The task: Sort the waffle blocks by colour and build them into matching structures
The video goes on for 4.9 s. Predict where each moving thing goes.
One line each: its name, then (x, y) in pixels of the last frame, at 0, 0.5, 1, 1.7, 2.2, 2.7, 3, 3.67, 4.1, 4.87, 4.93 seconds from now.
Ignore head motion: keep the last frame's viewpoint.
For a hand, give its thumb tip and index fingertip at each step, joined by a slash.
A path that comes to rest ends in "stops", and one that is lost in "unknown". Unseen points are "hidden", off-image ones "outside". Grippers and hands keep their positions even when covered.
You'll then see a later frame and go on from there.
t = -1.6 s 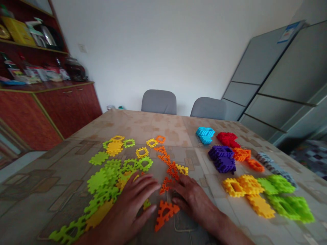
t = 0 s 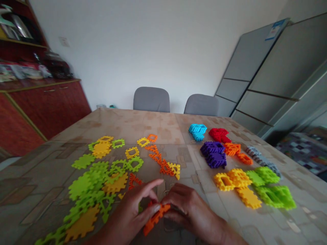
orange triangle waffle block: (134, 181) (134, 181) (136, 183) (139, 178) (139, 174) (138, 178) (138, 177) (152, 197) (156, 205) stops
orange triangle waffle block: (166, 168) (166, 168) (166, 168) (168, 179) (169, 189) (158, 208) (155, 212) (156, 213) hidden hidden hidden
left hand: (156, 200)/(162, 182) (141, 175)/(148, 165) (130, 177)/(139, 167) (137, 176)/(138, 180) (135, 170)/(138, 173) (135, 173)/(140, 168) (135, 173)/(140, 167) (148, 192)/(152, 185) (152, 204)/(157, 195) (144, 186)/(149, 180) (143, 185)/(148, 179)
right hand: (161, 216)/(160, 213) (161, 216)/(162, 212) (168, 198)/(165, 197) (165, 170)/(161, 168) (170, 182)/(170, 183) (158, 197)/(152, 201) (159, 215)/(155, 194) (167, 206)/(164, 193) (174, 202)/(163, 195) (163, 214)/(164, 206) (162, 215)/(164, 208)

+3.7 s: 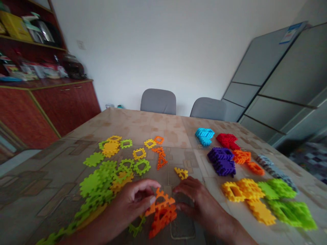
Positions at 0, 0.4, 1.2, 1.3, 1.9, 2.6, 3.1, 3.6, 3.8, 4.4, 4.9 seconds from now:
orange triangle waffle block: (160, 201) (164, 210) (166, 210) (165, 212) (162, 215) (164, 218) stops
orange triangle waffle block: (161, 162) (161, 162) (161, 162) (161, 162) (161, 162) (161, 162) (162, 171) (162, 180) (165, 183) (183, 193) (184, 196)
orange triangle waffle block: (159, 151) (159, 151) (159, 151) (159, 151) (159, 151) (159, 151) (161, 152) (158, 152) (157, 153) (147, 158) (136, 157)
left hand: (156, 196)/(159, 188) (159, 209)/(163, 200) (153, 189)/(157, 183) (151, 188)/(155, 182) (150, 237)/(162, 197) (146, 181)/(152, 169) (161, 156)/(164, 152) (159, 158)/(162, 153) (154, 157)/(160, 154) (148, 157)/(153, 152) (139, 161)/(144, 152)
right hand: (173, 212)/(171, 198) (181, 208)/(170, 200) (170, 220)/(171, 212) (170, 222)/(171, 214) (166, 226)/(169, 217) (171, 215)/(169, 197) (162, 174)/(154, 170) (162, 194)/(157, 178) (163, 197)/(160, 182) (184, 199)/(182, 195) (189, 205)/(180, 197)

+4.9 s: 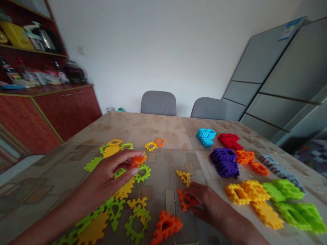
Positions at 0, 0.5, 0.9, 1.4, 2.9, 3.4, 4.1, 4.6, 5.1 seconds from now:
orange triangle waffle block: (166, 228) (166, 228) (166, 228) (166, 228) (166, 228) (166, 229) (171, 212) (182, 204) (218, 174)
orange triangle waffle block: hidden hidden hidden hidden hidden (166, 228) (171, 211) (182, 202) (217, 173)
orange triangle waffle block: hidden hidden hidden hidden hidden (166, 226) (171, 209) (182, 202) (217, 173)
orange triangle waffle block: (166, 225) hidden hidden hidden hidden (166, 225) (171, 208) (182, 201) (216, 172)
orange triangle waffle block: hidden hidden hidden hidden hidden (166, 226) (171, 209) (182, 201) (217, 173)
orange triangle waffle block: (186, 200) (195, 186) (195, 188) (177, 213) (169, 226) (166, 222) (172, 206) (183, 198) (220, 170)
orange triangle waffle block: (136, 161) (170, 222) (172, 224) (166, 224) hidden (166, 223) (171, 207) (182, 200) (217, 172)
left hand: (140, 166)/(144, 156) (166, 232)/(176, 218) (169, 236)/(177, 223) (153, 198)/(161, 188) (164, 215)/(171, 205) outside/(167, 202) (154, 220)/(172, 188) (165, 208)/(182, 181) (205, 176)/(219, 167)
right hand: (193, 209)/(182, 200) (199, 194)/(191, 185) (199, 195)/(191, 185) (180, 226)/(175, 216) (170, 231)/(173, 221) (167, 242)/(172, 219) (178, 223)/(175, 211) (190, 214)/(186, 205) (222, 181)/(223, 180)

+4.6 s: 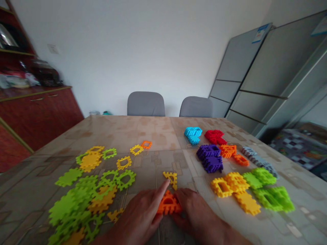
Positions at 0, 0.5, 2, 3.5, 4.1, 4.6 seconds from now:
orange triangle waffle block: (169, 206) (201, 172) (229, 138) hidden hidden hidden
orange triangle waffle block: (169, 205) (201, 171) (229, 137) hidden hidden hidden
orange triangle waffle block: (169, 204) (201, 170) (229, 137) hidden hidden hidden
orange triangle waffle block: (169, 203) (201, 170) (229, 137) hidden hidden hidden
orange triangle waffle block: (169, 203) (201, 170) (229, 137) hidden hidden hidden
orange triangle waffle block: (169, 201) (204, 167) (234, 135) (234, 145) stops
orange triangle waffle block: (169, 202) (201, 169) (229, 137) hidden hidden hidden
left hand: (152, 213)/(168, 183) (189, 175)/(203, 165) (230, 140)/(231, 134) (197, 157)/(202, 156) (191, 161)/(196, 160) (185, 164)/(190, 164)
right hand: (177, 216)/(173, 206) (206, 177)/(207, 177) (231, 134)/(229, 134) (228, 138)/(229, 137) (227, 143)/(228, 141) (232, 143)/(234, 142)

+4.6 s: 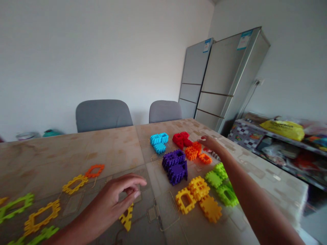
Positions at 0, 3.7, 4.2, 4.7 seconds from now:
orange square frame waffle block: (95, 171) (81, 176) (95, 195) (187, 156)
left hand: (138, 190)/(146, 186) (87, 176)/(88, 168) (102, 196)/(105, 184) (31, 244)/(57, 226)
right hand: (196, 143)/(198, 142) (194, 149)/(196, 139) (144, 220)/(136, 204) outside/(95, 232)

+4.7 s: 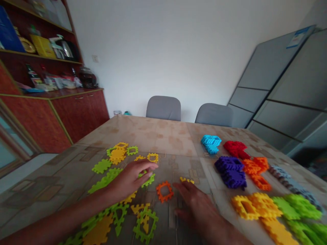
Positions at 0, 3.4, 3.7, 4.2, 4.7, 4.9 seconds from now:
green square frame waffle block: (146, 225) (146, 225) (146, 225) (146, 225) (158, 226) (159, 225)
left hand: (152, 171)/(158, 169) (132, 174)/(138, 171) (119, 173)/(125, 167) (117, 197)/(125, 177) (120, 194)/(129, 178) (124, 196)/(134, 178)
right hand: (180, 212)/(172, 185) (264, 161)/(265, 153) (225, 188)/(216, 173) outside/(144, 227) (172, 239)/(165, 222) outside/(161, 209)

